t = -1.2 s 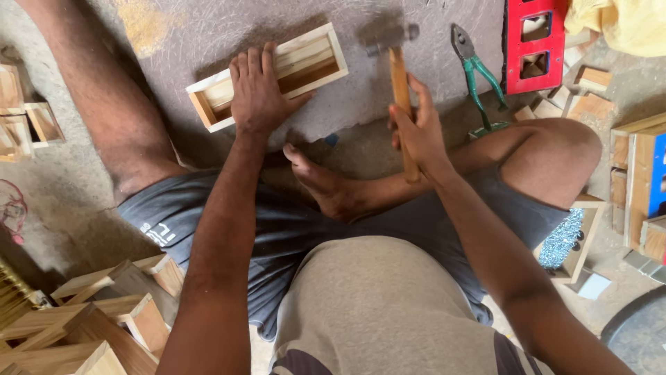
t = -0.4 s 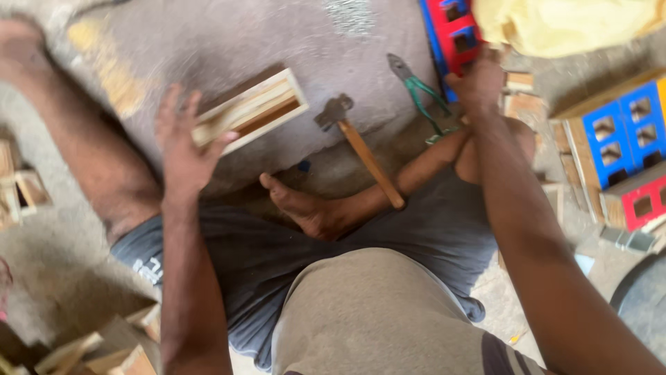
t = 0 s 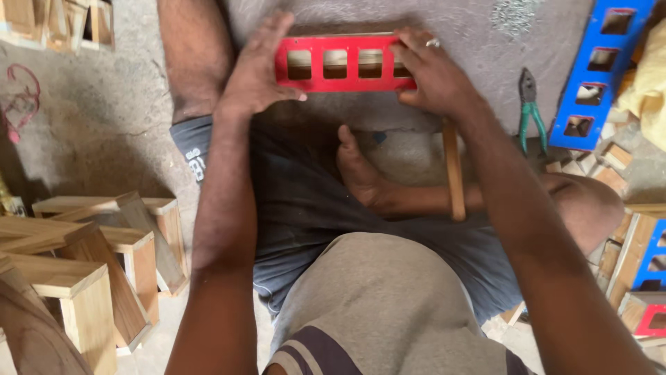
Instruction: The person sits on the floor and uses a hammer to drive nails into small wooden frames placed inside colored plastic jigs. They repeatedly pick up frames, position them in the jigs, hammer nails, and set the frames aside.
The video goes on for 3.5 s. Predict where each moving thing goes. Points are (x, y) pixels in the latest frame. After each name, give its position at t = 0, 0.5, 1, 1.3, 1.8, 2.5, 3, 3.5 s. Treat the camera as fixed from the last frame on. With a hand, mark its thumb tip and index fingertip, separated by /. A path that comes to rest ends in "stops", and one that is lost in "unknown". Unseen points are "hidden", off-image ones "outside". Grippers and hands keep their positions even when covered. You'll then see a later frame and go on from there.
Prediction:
long rectangular wooden frame: (348, 63) (354, 57) (353, 53) (355, 50) (359, 54) (359, 54) (360, 53) (352, 51)
red plastic plate with four windows: (352, 64) (352, 57) (357, 51) (360, 48) (361, 53) (361, 53) (362, 51) (354, 49)
left hand: (302, 93)/(291, 19) (300, 91)/(292, 35) (294, 78)/(283, 38) (301, 79)/(289, 35) (518, 31)/outside (420, 52)/(427, 41) (417, 73)/(417, 65) (417, 72)/(416, 64)
right hand: (405, 97)/(400, 42) (413, 86)/(424, 39) (417, 79)/(430, 58) (419, 80)/(430, 59) (418, 95)/(426, 77) (424, 89)/(436, 67) (424, 111)/(448, 73) (450, 143)/(462, 136)

